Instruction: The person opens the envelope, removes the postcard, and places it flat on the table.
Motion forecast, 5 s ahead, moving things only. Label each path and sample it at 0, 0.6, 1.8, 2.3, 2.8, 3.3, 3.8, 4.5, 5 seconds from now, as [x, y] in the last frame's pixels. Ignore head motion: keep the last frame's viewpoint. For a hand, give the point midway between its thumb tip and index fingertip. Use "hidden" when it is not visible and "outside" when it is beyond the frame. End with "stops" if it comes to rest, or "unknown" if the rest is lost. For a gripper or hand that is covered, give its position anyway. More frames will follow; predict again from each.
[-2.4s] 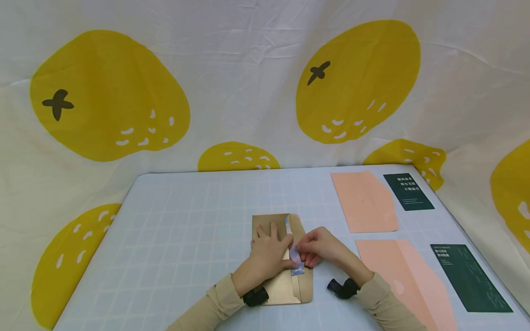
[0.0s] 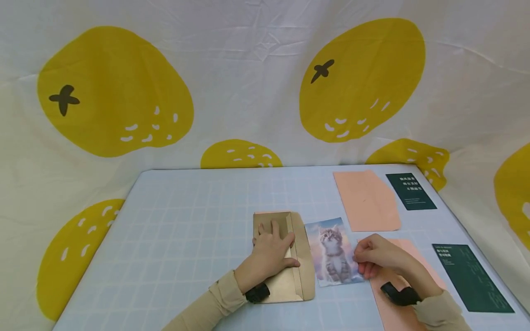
brown envelope: [282, 256] [282, 255] [280, 246] [279, 230] [274, 217] [269, 206] [250, 201] [217, 200] [197, 199]
kitten postcard: [334, 251] [338, 249] [332, 243] [326, 229] [321, 215] [316, 205] [315, 200] [304, 191] [302, 188]
left hand: [293, 256] [296, 251] [288, 268] [288, 248] unknown
right hand: [354, 264] [362, 261] [333, 262] [326, 246] [319, 232] [315, 222] [313, 216] [303, 201] [297, 193]

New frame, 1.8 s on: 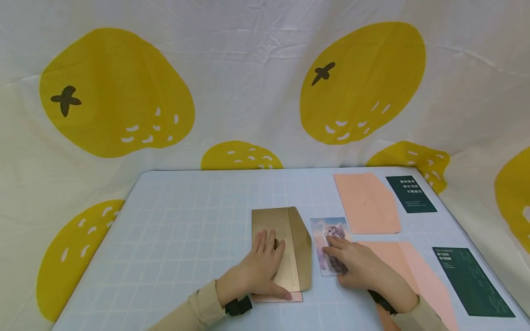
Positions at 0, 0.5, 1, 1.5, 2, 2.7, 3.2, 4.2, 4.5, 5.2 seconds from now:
brown envelope: [280, 248] [279, 231] [274, 219] [269, 207] [250, 203] [217, 201] [197, 200] [193, 200] [186, 200] [171, 200]
kitten postcard: [332, 246] [326, 231] [321, 217] [316, 207] [315, 202] [304, 193] [302, 190] [279, 190] [262, 191] [245, 189]
left hand: [288, 270] [288, 249] unknown
right hand: [333, 264] [326, 248] [319, 235] [315, 224] [313, 218] [304, 203] [297, 195] [271, 194] [253, 195] [236, 199]

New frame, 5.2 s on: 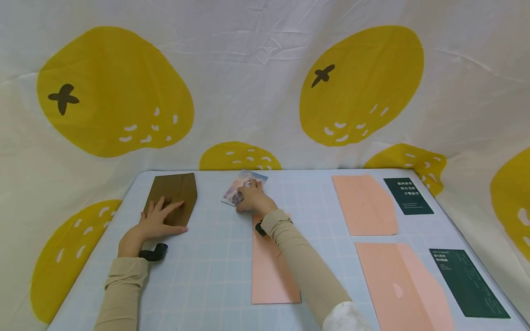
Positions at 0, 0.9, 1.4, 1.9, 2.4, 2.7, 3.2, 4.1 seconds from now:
kitten postcard: [244, 189] [242, 190] [225, 195] [217, 197] stops
right hand: [235, 199] [233, 207] [215, 209] [208, 216] [215, 207] stops

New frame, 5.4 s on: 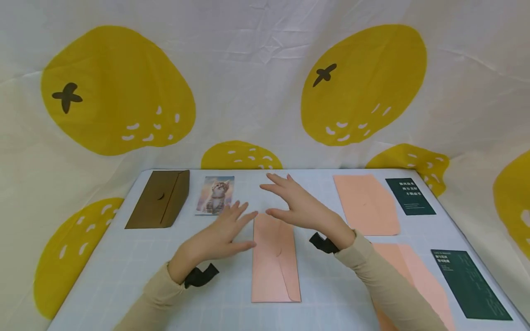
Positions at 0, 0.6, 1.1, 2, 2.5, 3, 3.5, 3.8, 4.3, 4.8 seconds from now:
pink envelope: [275, 256] [275, 256] [275, 256] [275, 256] [278, 256] [279, 256] [280, 257] [280, 259] [279, 270] [279, 278]
left hand: [254, 229] [271, 264] stops
right hand: [263, 201] [284, 263] [283, 271] [287, 264] [302, 264] [295, 269] [294, 270] [294, 273] [292, 287] [292, 296]

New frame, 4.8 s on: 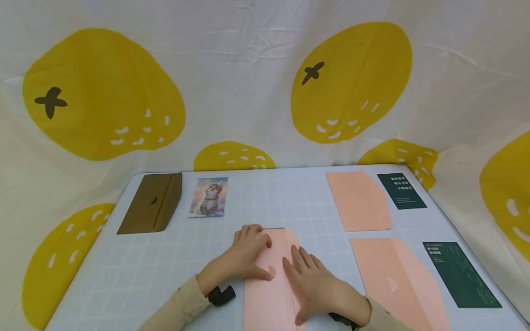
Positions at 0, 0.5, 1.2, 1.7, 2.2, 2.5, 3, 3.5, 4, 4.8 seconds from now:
left hand: [271, 267] [289, 278] [285, 270] [289, 273] [289, 271] [288, 275] stops
right hand: [288, 295] [289, 295] [291, 288] [292, 288] [292, 284] [292, 285] [283, 290] [283, 282] [285, 281] [290, 281]

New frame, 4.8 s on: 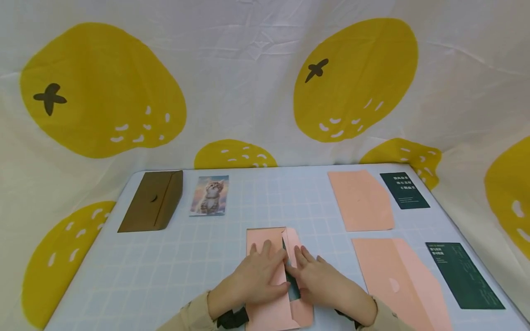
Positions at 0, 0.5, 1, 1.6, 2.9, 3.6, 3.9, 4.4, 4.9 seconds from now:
dark green postcard with white text: [290, 273] [291, 275] [290, 275] [291, 271] [292, 272] [304, 273] [317, 270] [334, 267] [334, 268]
right hand: [291, 281] [295, 266] [292, 277] [294, 267] [299, 275] [321, 276] [337, 274] [354, 271] [347, 260]

